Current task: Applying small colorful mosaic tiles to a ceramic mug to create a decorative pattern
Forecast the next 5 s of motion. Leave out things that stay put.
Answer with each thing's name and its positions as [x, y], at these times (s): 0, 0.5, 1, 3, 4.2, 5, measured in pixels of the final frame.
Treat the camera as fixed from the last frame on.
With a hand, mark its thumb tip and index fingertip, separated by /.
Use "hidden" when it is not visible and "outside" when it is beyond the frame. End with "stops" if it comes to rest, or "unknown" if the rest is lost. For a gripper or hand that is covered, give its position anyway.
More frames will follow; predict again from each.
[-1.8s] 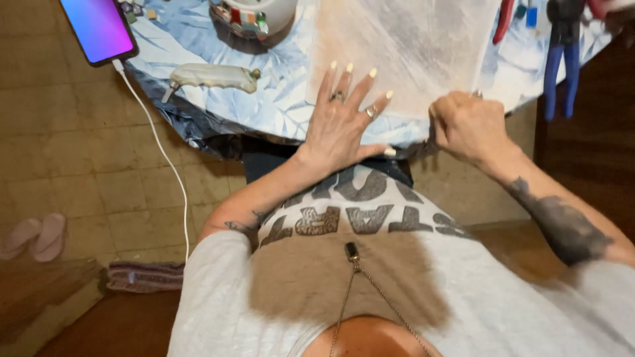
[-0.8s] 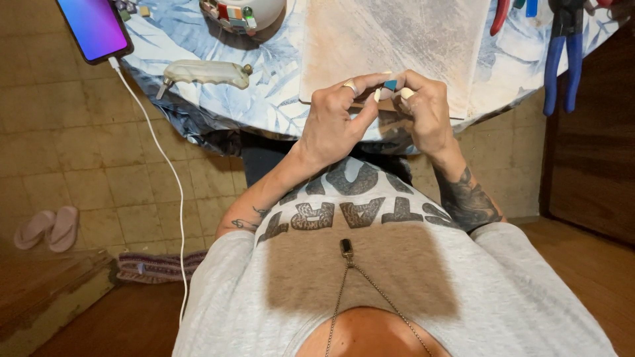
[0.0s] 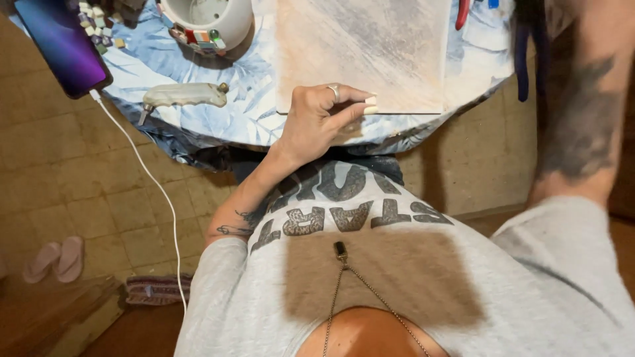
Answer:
small teal tile: hidden hidden hidden hidden [367, 62] [237, 42]
white glue bottle: hidden hidden [525, 10] hidden outside outside
left hand: [371, 110]/[373, 102] [377, 91]/[380, 87] [361, 94]/[351, 103] [367, 104]/[366, 104] [239, 70]/[181, 12] [107, 87]/[77, 45]

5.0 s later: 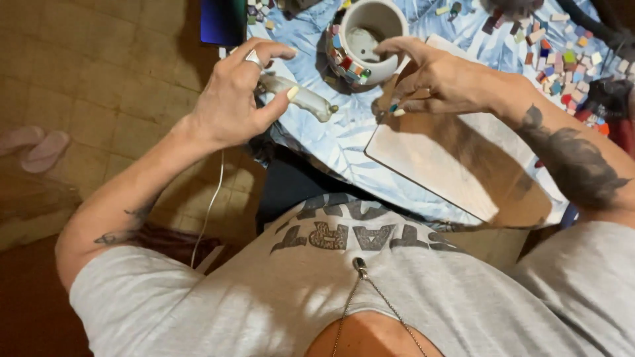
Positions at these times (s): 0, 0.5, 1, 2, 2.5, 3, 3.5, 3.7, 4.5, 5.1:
mosaic-covered ceramic mug: [367, 42] [365, 32] [376, 48] [437, 128] [442, 128] [435, 148] [440, 151] [441, 151] [446, 154] [446, 154]
small teal tile: [394, 107] hidden hidden [521, 194] [569, 194] [476, 190] [481, 192] stops
left hand: [286, 93]/[290, 53] [292, 151]/[294, 122] [370, 165]/[383, 158] [395, 171]/[427, 129] [403, 181]/[433, 133] [408, 191]/[434, 148] [415, 194]/[441, 148] [416, 194]/[441, 147] [419, 197]/[446, 154] [419, 197]/[447, 152]
right hand: [400, 108]/[392, 103] [400, 90]/[383, 85] [431, 91]/[416, 88] [543, 190]/[512, 192] [575, 206]/[567, 177] [477, 190]/[495, 181] [483, 198]/[504, 189] [482, 198]/[507, 193] [487, 199]/[500, 193] [497, 210]/[518, 194]

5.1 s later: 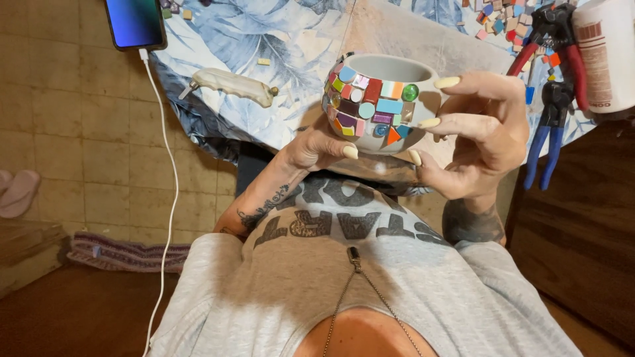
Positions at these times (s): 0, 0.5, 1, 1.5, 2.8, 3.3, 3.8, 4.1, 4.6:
mosaic-covered ceramic mug: [382, 102] [386, 105] [388, 105] [388, 103] [159, 56] [176, 45] [262, 47] [271, 55] [283, 56]
small teal tile: [403, 131] [409, 134] [410, 133] [414, 131] hidden hidden [313, 45] [320, 55] [335, 57]
small yellow-green rectangular tile: [263, 60] [263, 60] [263, 60] [263, 60] [263, 60] [288, 64] [332, 70] [308, 69] [309, 73]
left hand: [356, 151]/[380, 99] [359, 154]/[384, 104] [361, 153]/[385, 103] [363, 153]/[388, 107] [201, 73]/[145, 29] [218, 84]/[172, 31] [284, 98]/[268, 38] [289, 104]/[285, 50] [315, 105]/[287, 40]
right hand: [419, 143]/[434, 121] [415, 143]/[435, 127] [421, 141]/[441, 126] [422, 161]/[421, 131] [270, 65]/[261, 45] [283, 47]/[287, 47] [324, 69]/[325, 69] [292, 81]/[292, 79] [294, 91]/[292, 98]

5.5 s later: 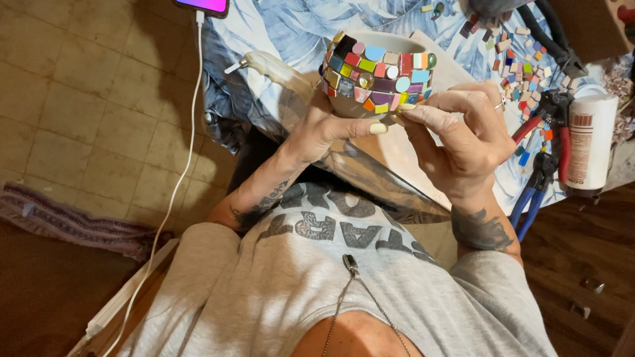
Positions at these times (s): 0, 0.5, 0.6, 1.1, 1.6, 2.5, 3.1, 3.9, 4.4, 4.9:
mosaic-covered ceramic mug: [377, 75] [379, 80] [380, 81] [388, 83] [388, 85] [395, 89] [397, 88] [402, 93] stops
small teal tile: [427, 94] [430, 98] [431, 98] [435, 102] [434, 105] [442, 111] [443, 109] [447, 118] stops
small yellow-green rectangular tile: [403, 99] [400, 102] [400, 102] [401, 103] [402, 104] [409, 112] [408, 112] [413, 117] stops
left hand: [392, 130]/[379, 67] [379, 132]/[384, 117] [377, 130]/[390, 110] [387, 132]/[399, 89] [386, 134]/[400, 97] [395, 140]/[398, 121] [396, 139]/[406, 99] [395, 145]/[400, 92] [397, 147]/[408, 100] [394, 148]/[405, 90]
right hand: [403, 105]/[409, 113] [415, 123]/[438, 94] [420, 142]/[438, 94] [384, 182]/[407, 109] [390, 180]/[407, 110] [405, 153]/[427, 123] [436, 155]/[433, 123] [434, 143]/[430, 129] [440, 139]/[427, 132] [399, 160]/[430, 133]

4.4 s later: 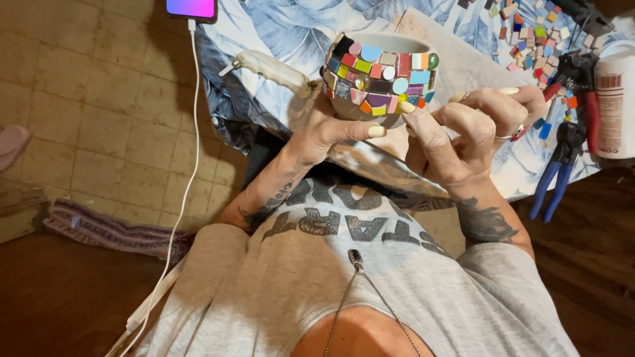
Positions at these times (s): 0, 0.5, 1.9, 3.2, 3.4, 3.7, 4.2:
mosaic-covered ceramic mug: [379, 77] [381, 79] [397, 89] [392, 24] outside outside outside
small teal tile: [429, 97] [430, 99] [419, 112] [429, 49] outside outside outside
small yellow-green rectangular tile: [401, 101] [402, 103] [385, 112] [396, 51] outside outside outside
left hand: [380, 131]/[389, 83] [379, 133]/[387, 73] [374, 136]/[397, 84] [375, 75]/[395, 30] [411, 31]/outside [453, 1]/outside outside
right hand: [417, 118]/[402, 113] [377, 145]/[406, 113] [420, 162]/[451, 115] [464, 168]/[488, 107] [492, 92]/[485, 83] outside outside

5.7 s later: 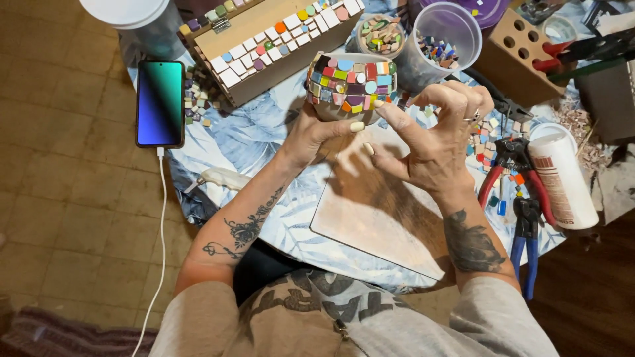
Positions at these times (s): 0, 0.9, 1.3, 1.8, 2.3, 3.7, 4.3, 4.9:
mosaic-covered ceramic mug: [352, 86] [354, 87] [355, 86] [355, 87] [355, 87] [360, 97] stops
small yellow-green rectangular tile: [372, 101] [374, 103] [375, 103] [374, 101] [375, 101] [362, 111] stops
left hand: [356, 125]/[356, 81] [360, 128]/[361, 85] [360, 127]/[365, 85] [361, 127]/[366, 88] [360, 127]/[365, 85] [351, 136]/[366, 97] [349, 134]/[358, 96] [350, 135]/[360, 94]
right hand: [371, 139]/[378, 99] [364, 146]/[378, 104] [365, 153]/[381, 104] [364, 148]/[378, 102] [363, 147]/[380, 103] [371, 174]/[390, 119] [399, 151]/[404, 139] [392, 130]/[388, 135]

